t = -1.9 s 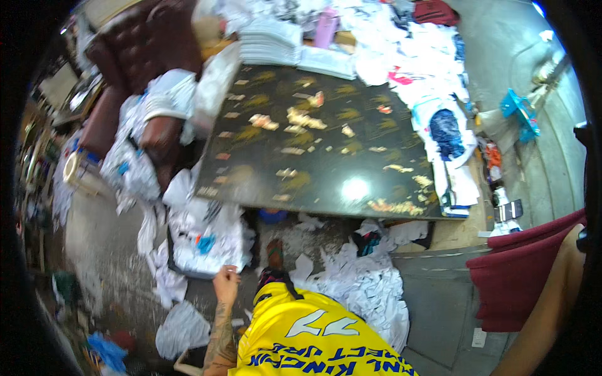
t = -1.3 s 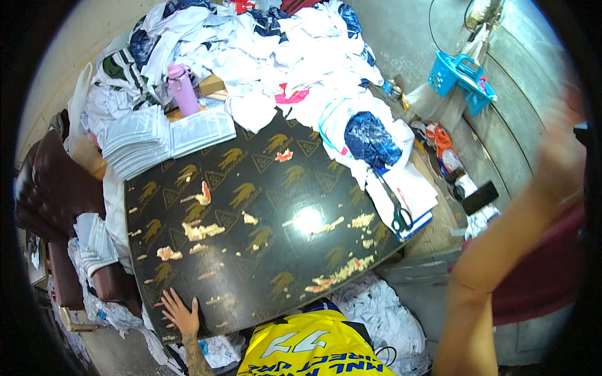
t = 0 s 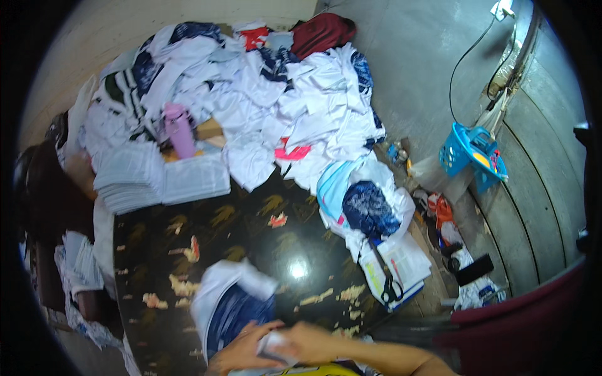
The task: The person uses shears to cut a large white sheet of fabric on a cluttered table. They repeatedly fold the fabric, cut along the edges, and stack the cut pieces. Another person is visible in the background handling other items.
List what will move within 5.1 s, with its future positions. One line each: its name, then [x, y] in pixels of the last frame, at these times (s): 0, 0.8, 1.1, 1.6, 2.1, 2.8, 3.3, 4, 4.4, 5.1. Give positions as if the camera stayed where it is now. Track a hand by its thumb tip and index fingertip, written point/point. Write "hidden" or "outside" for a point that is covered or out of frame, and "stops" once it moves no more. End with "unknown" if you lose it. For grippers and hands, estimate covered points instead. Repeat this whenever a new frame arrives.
large green-handled shears: [388, 275] [388, 275] [388, 275] [388, 275] [388, 275] [392, 263] [311, 358] [272, 347] [232, 326] [179, 292]
navy and white jersey fabric with number 1: [235, 310] [102, 295] [215, 307] [196, 319] [215, 300] [211, 314] [216, 313] [211, 310] [204, 304] [195, 317]
right hand: [276, 349]/[281, 346] [447, 214]/[459, 175] outside [286, 366]/[276, 348] [287, 275]/[285, 252] [396, 279]/[401, 273] outside/[332, 363] [275, 365]/[289, 358] [235, 347]/[258, 340] [182, 310]/[209, 313]

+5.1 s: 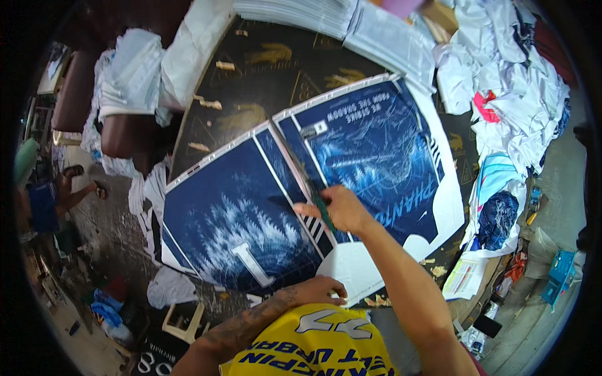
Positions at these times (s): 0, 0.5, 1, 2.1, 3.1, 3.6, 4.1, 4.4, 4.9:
large green-handled shears: [308, 180] [433, 275] [430, 287] stops
navy and white jersey fabric with number 1: [282, 202] [246, 227] [275, 223] [331, 240] [346, 234] [350, 240] [354, 241] [348, 243] [373, 255]
navy and white PHANTOM jersey panel: hidden [386, 193] [468, 175] [489, 118] stops
left hand: [346, 303]/[343, 298] [382, 216]/[385, 205] [352, 252]/[345, 220] [221, 188]/[214, 186] [331, 285]/[342, 276] [250, 242]/[238, 229] [259, 185]/[250, 168] [260, 229]/[245, 203] [378, 241]/[386, 229]
right hand: [295, 207]/[321, 219] [419, 286]/[427, 286] [495, 227]/[509, 213] [422, 249]/[427, 248] [397, 267]/[405, 267] [401, 269]/[401, 274] [398, 273]/[401, 279] [392, 276]/[395, 280] [393, 278]/[393, 285]

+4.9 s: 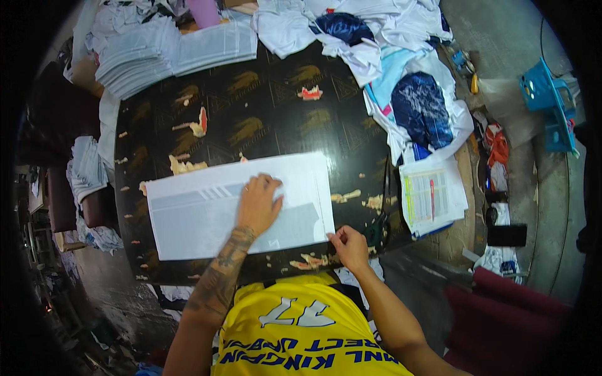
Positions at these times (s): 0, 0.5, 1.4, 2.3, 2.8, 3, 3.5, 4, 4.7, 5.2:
navy and white jersey fabric with number 1: [237, 207] [226, 243] [226, 243] [226, 243] [226, 243] [226, 243] [237, 202] [243, 205] [239, 171] [239, 171]
navy and white PHANTOM jersey panel: [344, 30] [343, 30] [311, 262] [271, 353] [278, 328] [267, 330] hidden hidden [283, 324] [225, 290]
left hand: [280, 201]/[279, 186] [217, 226]/[213, 217] [300, 192]/[311, 181] [258, 362]/[249, 342] [244, 327]/[231, 314] [266, 330]/[260, 310] [172, 198]/[165, 188] [173, 251]/[162, 250] [229, 308]/[229, 302] [139, 276]/[134, 271]
right hand: [331, 234]/[340, 241] [352, 47]/[364, 38] [491, 283]/[472, 269] [299, 357]/[293, 340] [322, 338]/[320, 312] [290, 327]/[292, 312] [323, 250]/[334, 227] [330, 259]/[342, 229] [338, 320]/[338, 315] [369, 260]/[371, 253]

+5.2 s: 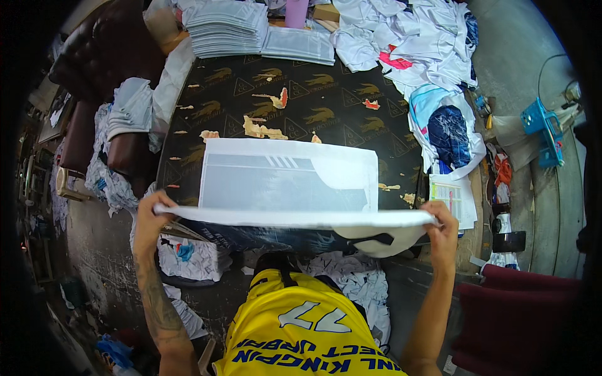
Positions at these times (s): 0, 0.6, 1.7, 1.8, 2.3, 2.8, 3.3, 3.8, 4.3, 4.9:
navy and white PHANTOM jersey panel: [296, 230] [284, 188] [290, 189] [290, 189] [288, 189] [295, 184] [288, 189] [280, 182] [287, 181] [298, 185]
left hand: [171, 216]/[169, 209] [206, 151]/[196, 136] [212, 161]/[209, 167] [210, 158]/[207, 164] [275, 182]/[270, 165] [334, 172]/[334, 161] [226, 177]/[222, 164] [192, 202]/[188, 205] [193, 208]/[188, 205] [328, 200]/[331, 183]
right hand: [420, 218]/[423, 212] [380, 159]/[385, 155] [369, 186]/[376, 187] [367, 177]/[375, 179] [369, 202]/[373, 209] [363, 218]/[371, 223] [367, 218]/[375, 217] [379, 219]/[384, 224] [391, 215]/[394, 218] [366, 226]/[369, 220]

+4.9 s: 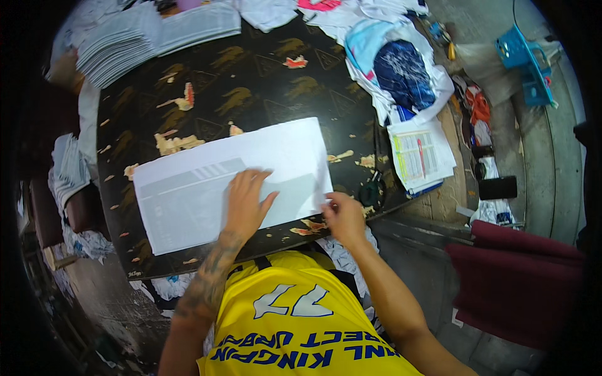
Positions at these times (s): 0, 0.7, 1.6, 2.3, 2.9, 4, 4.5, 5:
large green-handled shears: [373, 186] [373, 186] [373, 186] [373, 186] [373, 186] [324, 271] [307, 237] [289, 238]
navy and white jersey fabric with number 1: [230, 186] [230, 186] [230, 186] [230, 186] [230, 186] [237, 178] [246, 182] [245, 178]
navy and white PHANTOM jersey panel: [233, 188] [240, 181] [218, 192] [217, 189] [217, 190] [248, 180] [259, 182] [258, 179]
left hand: [270, 194]/[267, 175] [272, 152]/[272, 139] [157, 244]/[154, 249] [161, 244]/[157, 248] [166, 242]/[156, 238] [286, 216]/[284, 211] [278, 214]/[279, 208] [271, 213]/[279, 209]
right hand: [324, 206]/[327, 198] [329, 209]/[338, 215] [292, 218]/[298, 225] [298, 206]/[301, 217] [310, 206]/[315, 216] [318, 299]/[328, 297] [294, 273]/[307, 273] [261, 268]/[269, 276]

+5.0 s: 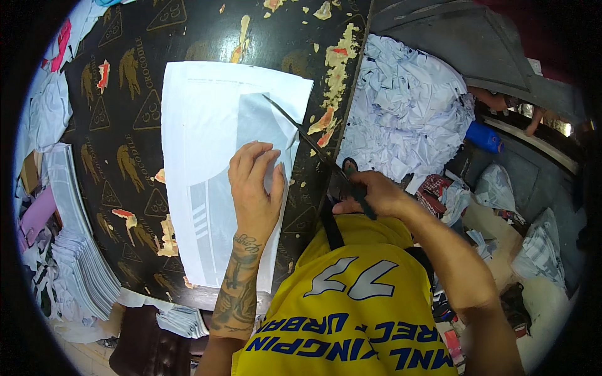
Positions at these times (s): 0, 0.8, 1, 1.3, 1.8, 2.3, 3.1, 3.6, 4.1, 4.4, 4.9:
large green-handled shears: [322, 153] [341, 150] [359, 109] [333, 89] [335, 81] [263, 38] [268, 49] [290, 83] [286, 144] [268, 153] [200, 117]
navy and white jersey fabric with number 1: [226, 169] [223, 164] [229, 177] [227, 181] [227, 188] [229, 185] [233, 184] [227, 203] [235, 203] [234, 200] [228, 209]
navy and white PHANTOM jersey panel: [226, 169] [222, 167] [229, 180] [227, 183] [227, 190] [230, 187] [234, 185] [229, 204] [237, 203] [237, 200] [228, 215]
left hand: [277, 168]/[276, 155] [277, 167]/[282, 145] [290, 154]/[284, 126] [291, 151]/[281, 127] [291, 144]/[282, 124] [312, 99]/[277, 101] [311, 98]/[278, 100] [312, 152]/[287, 145] [316, 187]/[299, 170] [315, 184]/[299, 170] [244, 181]/[219, 183]
right hand: [334, 210]/[350, 199] [354, 195]/[373, 201] [391, 143]/[409, 133] [373, 121]/[385, 98] [384, 106]/[407, 87] [305, 2]/outside [312, 22]/outside [346, 89]/[337, 49] [331, 181]/[342, 146] [310, 189]/[334, 154] [228, 96]/[219, 58]

